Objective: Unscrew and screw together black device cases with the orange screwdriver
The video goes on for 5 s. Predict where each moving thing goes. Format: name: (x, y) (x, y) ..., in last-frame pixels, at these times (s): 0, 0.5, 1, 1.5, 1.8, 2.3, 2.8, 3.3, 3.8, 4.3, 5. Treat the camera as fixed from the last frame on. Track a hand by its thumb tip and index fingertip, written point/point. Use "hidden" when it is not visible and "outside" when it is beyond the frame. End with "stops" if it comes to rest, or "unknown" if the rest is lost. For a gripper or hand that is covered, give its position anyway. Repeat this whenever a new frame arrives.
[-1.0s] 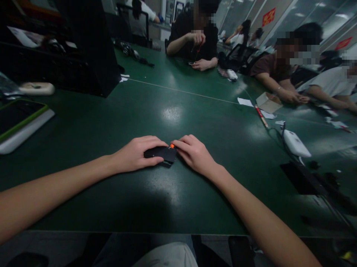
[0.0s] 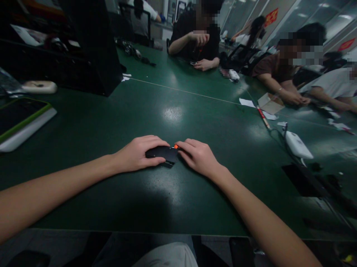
orange and black screwdriver: (177, 147) (181, 146) (180, 143) (167, 162) stops
black case base with green circuit board: (164, 161) (166, 161) (160, 157) (160, 157) (160, 157) (160, 157) (160, 157) (160, 157) (160, 157) (165, 160) (268, 141)
black case lid: (162, 153) (162, 151) (159, 144) (167, 144) (169, 145) (172, 146) (175, 149) (179, 148) (164, 142) (147, 128) (155, 138)
left hand: (164, 159)/(170, 147) (164, 157)/(169, 145) (164, 150)/(168, 136) (163, 148)/(169, 145) (162, 147)/(165, 149) (164, 152)/(167, 150) (164, 155)/(167, 151) (165, 162)/(170, 146) (161, 143)/(165, 136) (145, 115)/(157, 119) (154, 125)/(164, 121)
right hand: (180, 151)/(176, 145) (182, 149)/(179, 144) (182, 147)/(180, 134) (187, 145)/(180, 141) (177, 155)/(169, 142) (175, 156)/(169, 140) (173, 159)/(172, 141) (177, 157)/(175, 143) (163, 174)/(171, 133) (168, 167)/(165, 140) (260, 135)/(267, 135)

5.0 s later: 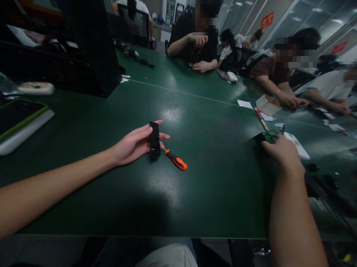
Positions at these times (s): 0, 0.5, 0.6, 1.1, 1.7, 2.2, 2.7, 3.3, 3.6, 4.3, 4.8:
orange and black screwdriver: (169, 154) (169, 154) (169, 154) (169, 154) (169, 154) (169, 154) (169, 154) (169, 154) (169, 154) (169, 154) (167, 166)
black case base with green circuit board: (266, 142) (270, 149) stops
black case lid: (155, 140) (162, 149) (161, 156) (165, 157) (268, 139) (265, 140) (264, 140) (262, 139) (263, 139) (263, 139) (273, 146)
left hand: (153, 126)/(163, 122) (159, 140)/(166, 130) (160, 143)/(169, 133) (164, 147)/(169, 144) (166, 155)/(173, 150) (166, 155)/(173, 151) (166, 156)/(173, 153) (166, 157)/(173, 155) (167, 158)/(173, 155) (162, 159)/(173, 159) (164, 170)/(178, 166)
right hand: (258, 136)/(265, 136) (175, 153)/(173, 143) (172, 157)/(171, 150) (169, 159)/(173, 160) (270, 135)/(275, 133) (267, 138)/(272, 137) (267, 139)/(272, 139) (261, 140)/(271, 136) (261, 141)/(270, 138) (260, 141)/(266, 136) (273, 147)/(287, 139)

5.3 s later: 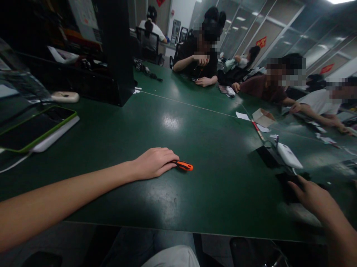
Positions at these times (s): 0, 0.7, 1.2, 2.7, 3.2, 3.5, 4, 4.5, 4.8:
orange and black screwdriver: (176, 162) (165, 146) (169, 143) (204, 149) (202, 149) (201, 153) (199, 147) stops
closed black device case: (292, 189) (188, 157) (190, 159) (188, 162) (188, 163) (188, 162) (187, 159) stops
left hand: (176, 165)/(179, 162) (171, 147)/(177, 141) (169, 147)/(174, 142) (177, 165)/(182, 154) (178, 165)/(182, 154) (178, 164)/(182, 154) (177, 161)/(179, 151) stops
right hand: (288, 180)/(291, 179) (186, 163)/(185, 148) (174, 140)/(172, 141) (201, 148)/(207, 148) (197, 149)/(204, 149) (198, 154)/(198, 154) (196, 144)/(199, 144) (199, 149)/(185, 146) (199, 146)/(188, 145)

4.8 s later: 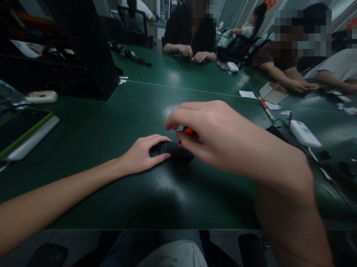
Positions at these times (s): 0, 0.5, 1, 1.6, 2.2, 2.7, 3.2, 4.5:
orange and black screwdriver: (184, 138) (182, 139) (181, 139) (184, 136) (195, 129) (199, 126) (199, 127) (191, 120)
right hand: (181, 135)/(170, 135) (182, 139)/(168, 135) (182, 139)/(168, 135) (182, 133)/(172, 131) (193, 127)/(186, 126) (196, 123)/(191, 123) (197, 122)/(192, 124) (178, 111)/(177, 107)

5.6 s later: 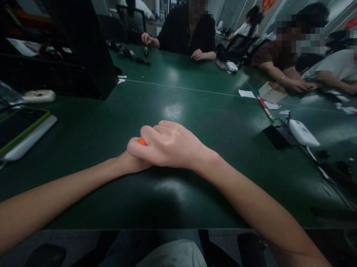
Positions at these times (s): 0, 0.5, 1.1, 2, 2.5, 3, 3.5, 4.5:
orange and black screwdriver: (142, 142) (190, 120) (194, 124) (194, 124) (198, 123) (201, 123) (204, 126) (206, 127)
left hand: (161, 154)/(163, 147) (167, 154)/(170, 141) stops
right hand: (145, 137)/(139, 144) (185, 105)/(176, 100) (194, 118)/(179, 111) (189, 121)/(184, 117) (196, 117)/(192, 122) (200, 118)/(197, 123) (201, 120)/(200, 126) (203, 121)/(201, 126)

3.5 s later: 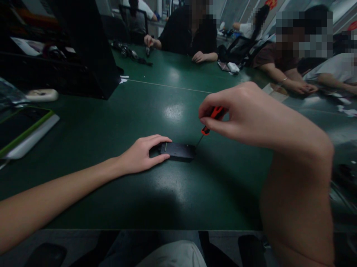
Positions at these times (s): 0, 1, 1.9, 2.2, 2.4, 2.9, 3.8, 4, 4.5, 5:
orange and black screwdriver: (208, 127) (209, 128) (210, 128) (211, 138) (212, 151) (223, 148) (223, 147) (216, 148) (202, 152) (200, 147)
left hand: (169, 156)/(172, 142) (169, 156)/(172, 142) (169, 156)/(172, 142) (169, 156)/(174, 142) (174, 159)/(179, 144) (175, 159)/(178, 146) stops
right hand: (204, 121)/(203, 127) (207, 123)/(204, 127) (205, 121)/(204, 124) (209, 136)/(209, 136) (210, 149)/(211, 151) (225, 138)/(239, 150) (225, 136)/(238, 150) (214, 138)/(224, 151) (197, 144)/(205, 157) (196, 150)/(200, 147)

